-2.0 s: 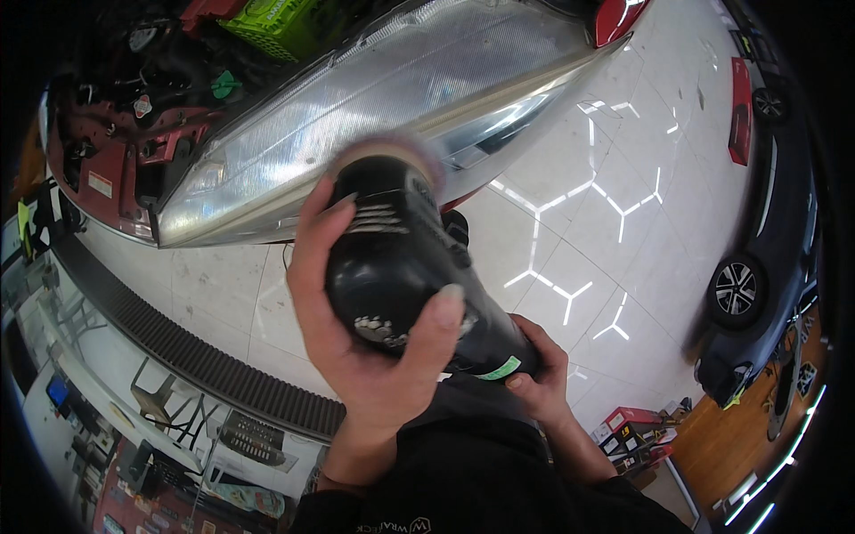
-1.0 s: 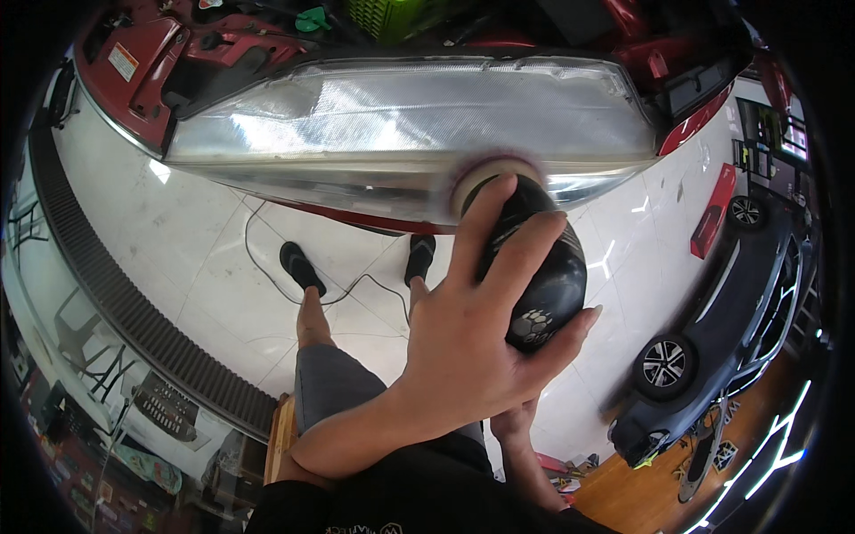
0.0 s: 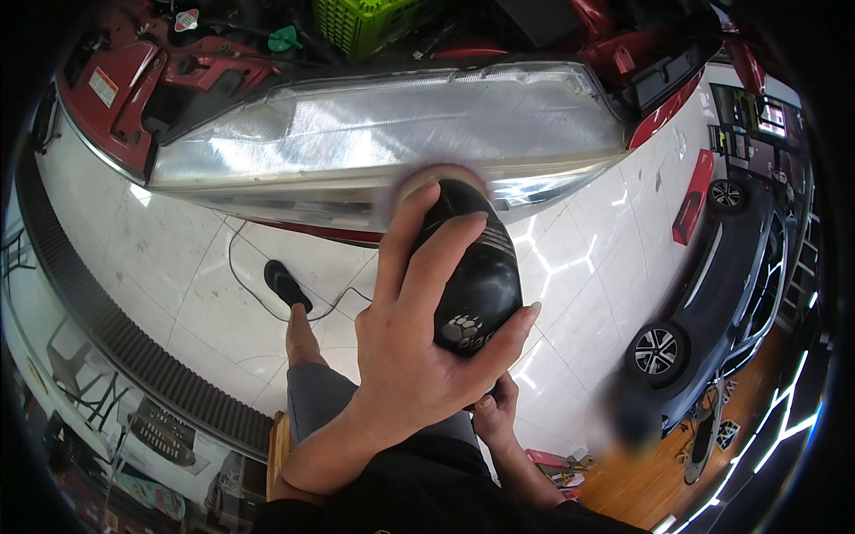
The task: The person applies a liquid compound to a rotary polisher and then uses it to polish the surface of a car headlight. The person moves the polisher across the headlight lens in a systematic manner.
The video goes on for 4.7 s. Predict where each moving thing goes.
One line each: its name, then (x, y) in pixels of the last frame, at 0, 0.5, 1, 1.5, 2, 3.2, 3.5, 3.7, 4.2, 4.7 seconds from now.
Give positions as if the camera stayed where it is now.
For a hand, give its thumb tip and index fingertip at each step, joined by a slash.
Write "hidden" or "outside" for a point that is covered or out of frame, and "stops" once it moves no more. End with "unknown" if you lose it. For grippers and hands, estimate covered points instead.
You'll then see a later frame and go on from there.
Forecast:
black rotary polisher: (470, 287) (442, 292) (427, 296) (506, 290) (484, 293) (356, 296) (462, 294) (525, 282) (488, 286) (448, 289)
left hand: (518, 315)/(482, 218) (487, 317)/(439, 224) (465, 321)/(408, 230) (541, 315)/(523, 233) (518, 319)/(483, 224) (381, 323)/(298, 229) (502, 327)/(461, 230) (545, 321)/(531, 235) (498, 325)/(467, 230) (438, 330)/(397, 232)
right hand: (481, 403)/(473, 351) (467, 406)/(468, 349) (470, 402)/(470, 346) (502, 395)/(489, 354) (485, 403)/(474, 356) (426, 404)/(435, 344) (471, 402)/(472, 355) (477, 397)/(473, 361) (443, 395)/(456, 363) (414, 393)/(427, 359)

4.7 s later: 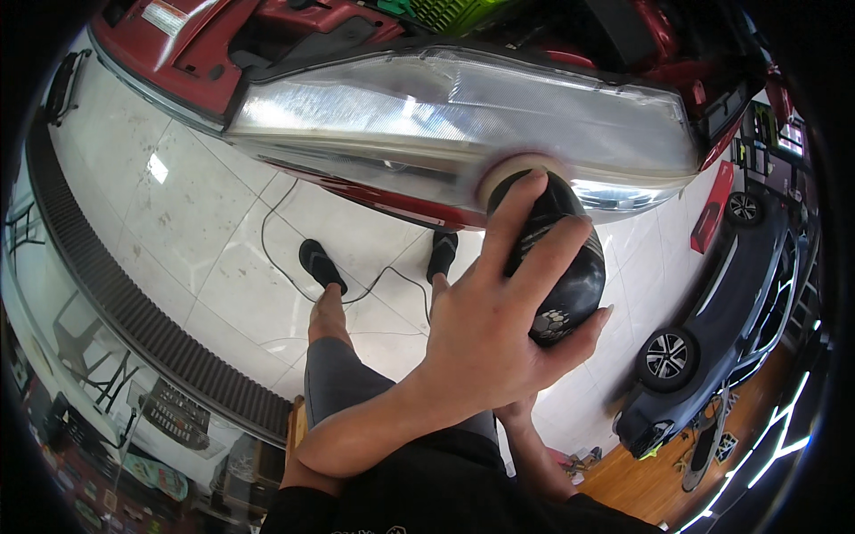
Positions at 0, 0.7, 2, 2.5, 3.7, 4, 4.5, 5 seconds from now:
black rotary polisher: (554, 278) (446, 266) (590, 268) (569, 272) (417, 270) (404, 278) (549, 276) (531, 278)
left hand: (586, 314)/(586, 222) (488, 301)/(461, 197) (615, 319)/(634, 242) (596, 312)/(610, 229) (451, 301)/(427, 196) (433, 316)/(400, 214) (572, 325)/(590, 248) (547, 325)/(561, 243)
right hand: (489, 380)/(498, 346) (451, 374)/(462, 319) (494, 389)/(483, 359) (489, 377)/(477, 354) (421, 384)/(433, 328) (421, 381)/(433, 328) (476, 379)/(475, 334) (462, 364)/(474, 328)

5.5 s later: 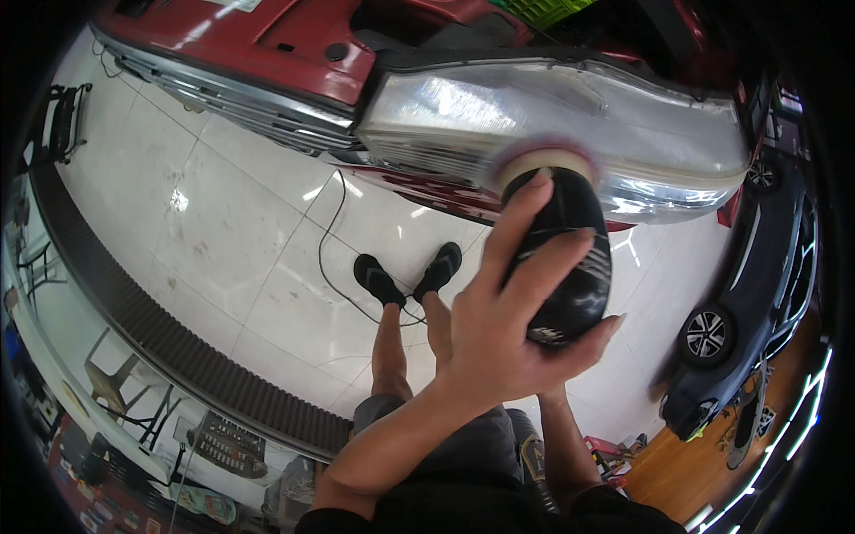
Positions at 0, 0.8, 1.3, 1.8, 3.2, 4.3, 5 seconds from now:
black rotary polisher: (561, 274) (438, 267) (505, 272) (558, 290) (706, 292) (730, 272) (685, 262)
left hand: (598, 319)/(582, 233) (428, 306)/(355, 221) (522, 319)/(445, 239) (603, 321)/(512, 234) (761, 301)/(737, 266) (774, 265)/(753, 233) (727, 276)/(734, 253)
right hand: (533, 351)/(546, 303) (499, 333)/(527, 270) (553, 330)/(572, 270) (595, 344)/(606, 282) (681, 353)/(677, 301) (707, 334)/(695, 290) (662, 306)/(635, 263)

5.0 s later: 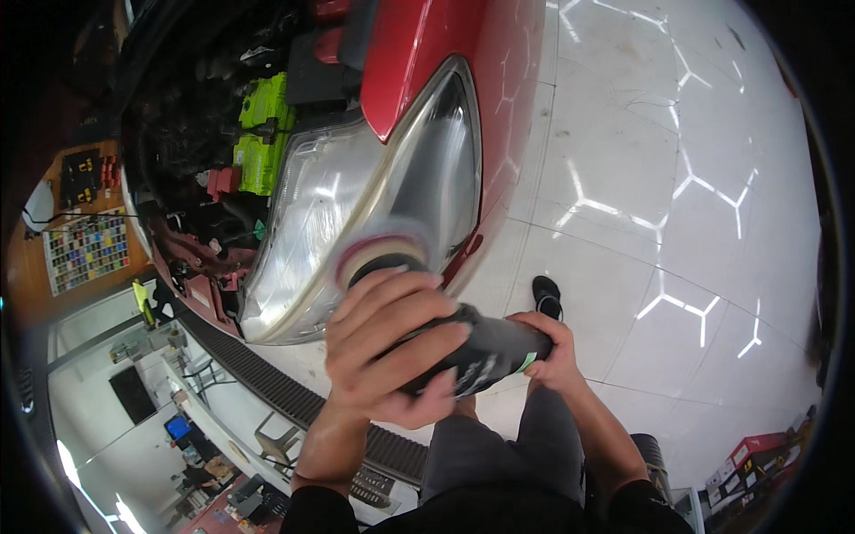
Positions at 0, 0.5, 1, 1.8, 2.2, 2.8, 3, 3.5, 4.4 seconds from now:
black rotary polisher: (448, 340) (493, 250) (518, 217) (509, 252) (515, 218) (493, 296) (510, 256) (538, 205) (509, 273)
left hand: (447, 367)/(454, 322) (541, 234)/(552, 197) (573, 181)/(578, 139) (550, 237)/(559, 185) (570, 203)/(571, 158) (519, 315)/(514, 274) (553, 257)/(547, 206) (582, 215)/(571, 188) (527, 312)/(520, 290)
right hand: (522, 378)/(512, 318) (570, 305)/(531, 268) (596, 271)/(551, 244) (595, 273)/(550, 240) (603, 265)/(557, 236) (577, 300)/(550, 250) (595, 274)/(558, 234) (607, 244)/(573, 218) (573, 322)/(552, 270)

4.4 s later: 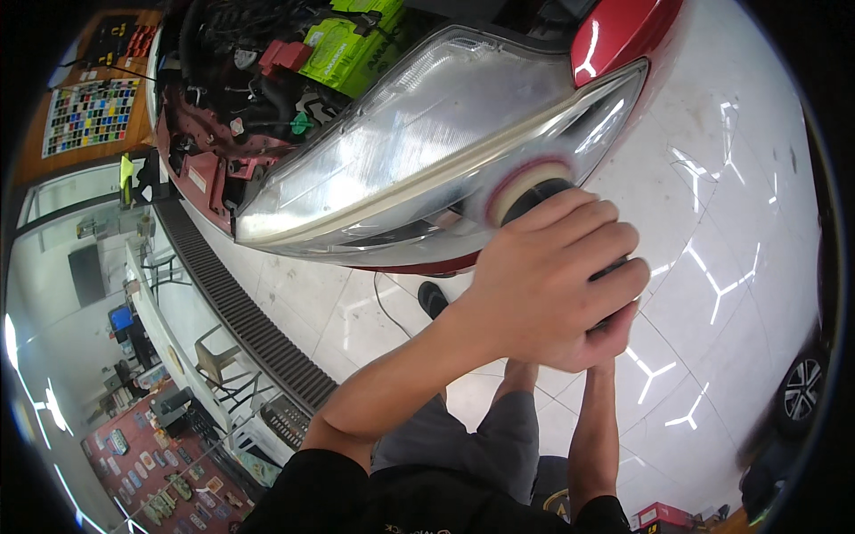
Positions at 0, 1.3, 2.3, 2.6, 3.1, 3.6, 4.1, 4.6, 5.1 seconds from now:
black rotary polisher: (574, 260) (505, 310) (451, 333) (440, 333) (405, 339) (472, 327) (468, 325) (436, 331) (409, 329)
left hand: (618, 302)/(631, 278) (497, 326)/(538, 267) (406, 327)/(451, 273) (389, 323)/(435, 274) (339, 333)/(374, 286) (423, 316)/(475, 256) (422, 311)/(465, 256) (383, 307)/(425, 254) (346, 308)/(390, 258)
right hand: (602, 329)/(586, 274) (555, 418)/(562, 358) (507, 432)/(533, 373) (497, 434)/(527, 375) (468, 437)/(507, 378) (515, 445)/(545, 383) (516, 448)/(545, 389) (493, 448)/(530, 389) (472, 448)/(516, 389)

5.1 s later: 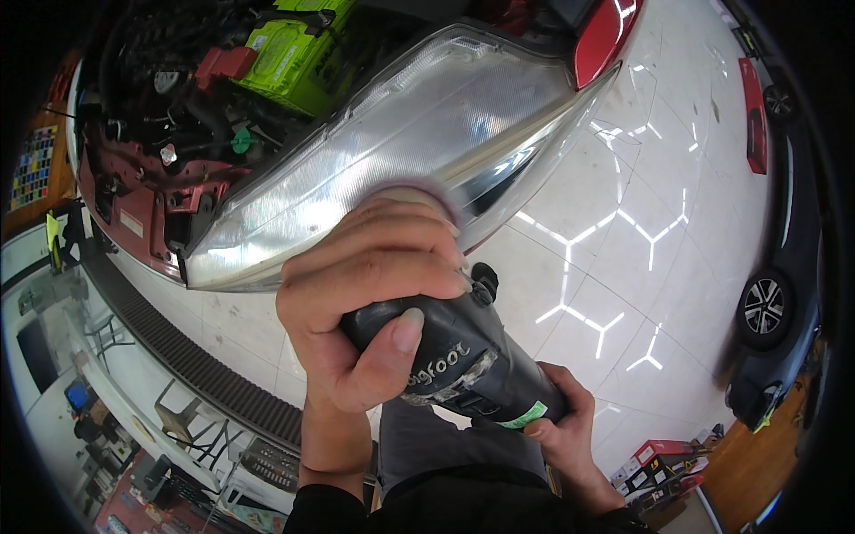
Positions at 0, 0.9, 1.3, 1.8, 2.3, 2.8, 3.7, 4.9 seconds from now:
black rotary polisher: (441, 340) (371, 361) (352, 363) (381, 340) (354, 338) (307, 333) (268, 332) (277, 350)
left hand: (419, 336)/(450, 272) (311, 371)/(336, 320) (287, 367)/(309, 322) (294, 364)/(297, 338) (266, 379)/(270, 362) (235, 373)/(242, 357) (203, 367)/(212, 348) (210, 381)/(229, 359)
right hand: (522, 433)/(528, 369) (459, 442)/(482, 379) (440, 443)/(470, 378) (445, 434)/(482, 373) (415, 409)/(462, 348) (369, 402)/(422, 341) (331, 392)/(381, 330) (345, 397)/(379, 337)

